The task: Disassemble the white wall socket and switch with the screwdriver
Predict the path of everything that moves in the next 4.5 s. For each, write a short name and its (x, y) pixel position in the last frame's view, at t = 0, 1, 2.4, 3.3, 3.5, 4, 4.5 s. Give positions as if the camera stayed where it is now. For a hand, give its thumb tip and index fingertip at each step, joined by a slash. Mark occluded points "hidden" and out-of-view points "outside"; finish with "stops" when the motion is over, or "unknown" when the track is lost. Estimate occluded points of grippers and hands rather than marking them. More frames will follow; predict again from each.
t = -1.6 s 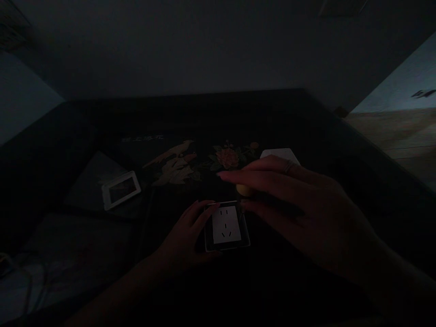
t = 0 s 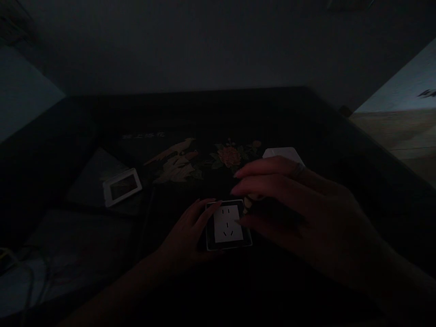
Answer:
yellow and black screwdriver: (251, 200) (251, 198) (258, 197) (258, 199) (257, 201) (256, 205) (262, 198)
right hand: (252, 205)/(231, 195) (254, 195)/(229, 188) (259, 194)/(230, 183) (254, 202)/(229, 193) (254, 199)/(229, 196) (255, 206)/(227, 204) (262, 202)/(235, 190)

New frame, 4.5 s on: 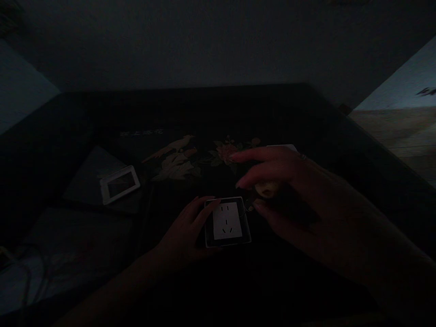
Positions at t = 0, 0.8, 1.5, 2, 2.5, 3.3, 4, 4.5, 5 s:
yellow and black screwdriver: (262, 193) (254, 193) (264, 199) (267, 189) (275, 191) (244, 205) (163, 188) (186, 199) (190, 201)
left hand: (217, 244)/(220, 201) (218, 246)/(218, 201) (217, 244)/(220, 200) (217, 245)/(218, 200) (218, 245)/(219, 201) (200, 219)/(208, 205) (148, 181)/(149, 164) (179, 196)/(178, 175) (184, 199)/(184, 180)
right hand: (261, 198)/(234, 186) (257, 192)/(241, 192) (257, 205)/(238, 197) (263, 202)/(239, 197) (274, 202)/(248, 209) (226, 231)/(234, 186) (239, 250)/(231, 194) (239, 244)/(227, 200) (239, 244)/(228, 202)

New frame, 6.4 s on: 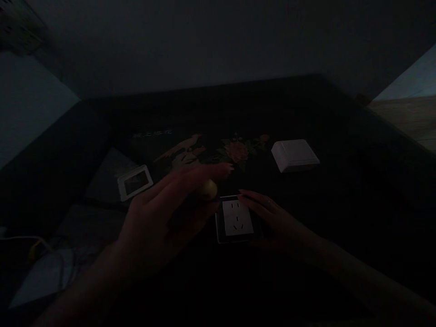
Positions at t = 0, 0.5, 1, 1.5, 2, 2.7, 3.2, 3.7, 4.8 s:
yellow and black screwdriver: (211, 194) (215, 200) (214, 193) (219, 198) (215, 198) (213, 201) (214, 199) (215, 205) (210, 198)
left hand: (213, 202)/(229, 175) (209, 206)/(225, 185) (221, 194)/(223, 181) (221, 202)/(228, 193) (223, 201)/(229, 188) (200, 201)/(230, 172) (198, 196)/(218, 176) (201, 206)/(219, 192) (196, 200)/(216, 178)

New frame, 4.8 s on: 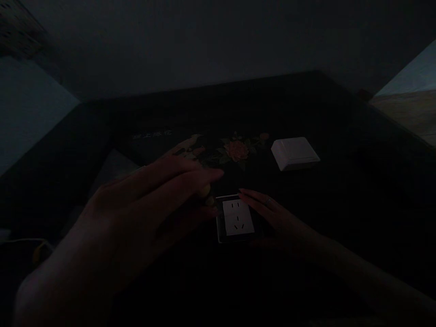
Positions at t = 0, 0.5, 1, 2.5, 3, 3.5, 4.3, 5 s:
yellow and black screwdriver: (208, 198) (207, 195) (207, 198) hidden (206, 201) (208, 198) (210, 193) (216, 190)
left hand: (195, 200)/(214, 178) (198, 199)/(221, 171) (194, 198)/(222, 172) unknown

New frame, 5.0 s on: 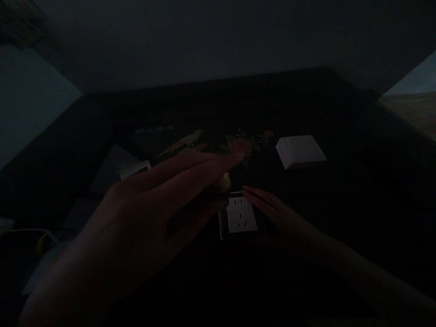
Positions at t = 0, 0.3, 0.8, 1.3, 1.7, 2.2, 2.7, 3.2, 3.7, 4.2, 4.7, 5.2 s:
yellow and black screwdriver: (223, 186) (225, 188) (222, 189) (224, 190) (225, 196) (220, 197) (200, 185) (155, 145) (148, 180) (157, 181) stops
left hand: (218, 192)/(243, 161) (222, 192)/(239, 175) (218, 197)/(245, 166) (218, 195)/(239, 173) (230, 202)/(237, 184) (222, 201)/(228, 183) (211, 192)/(204, 166) (154, 150)/(137, 132) (152, 182)/(148, 176) (158, 185)/(157, 175) (234, 252)/(224, 184) (216, 213)/(224, 197)
right hand: (253, 236)/(243, 191) (253, 236)/(242, 192) (253, 236)/(242, 192) (253, 236)/(243, 192) (252, 237)/(242, 193) (250, 245)/(242, 193) (245, 235)/(234, 194) (246, 232)/(235, 196) (244, 232)/(233, 195) (244, 231)/(230, 198) (247, 230)/(236, 204) (244, 236)/(238, 207)

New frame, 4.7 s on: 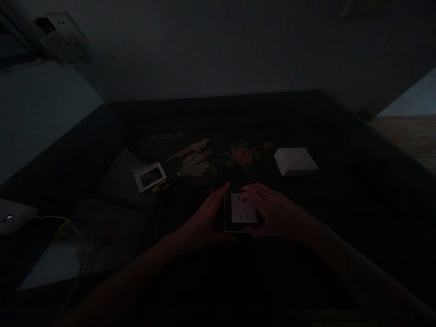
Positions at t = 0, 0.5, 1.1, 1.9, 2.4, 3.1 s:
white five-hole socket module: (243, 208) (240, 207) (220, 195) (185, 193) (174, 200) (188, 204)
left hand: (235, 245)/(228, 184) (222, 204)/(228, 194) (213, 195)/(216, 189) (190, 189)/(196, 179) (181, 181)/(197, 177) (190, 183)/(197, 181)
right hand: (246, 226)/(237, 201) (244, 227)/(240, 200) (236, 193)/(239, 167) (202, 195)/(191, 180) (193, 202)/(176, 189) (206, 201)/(183, 190)

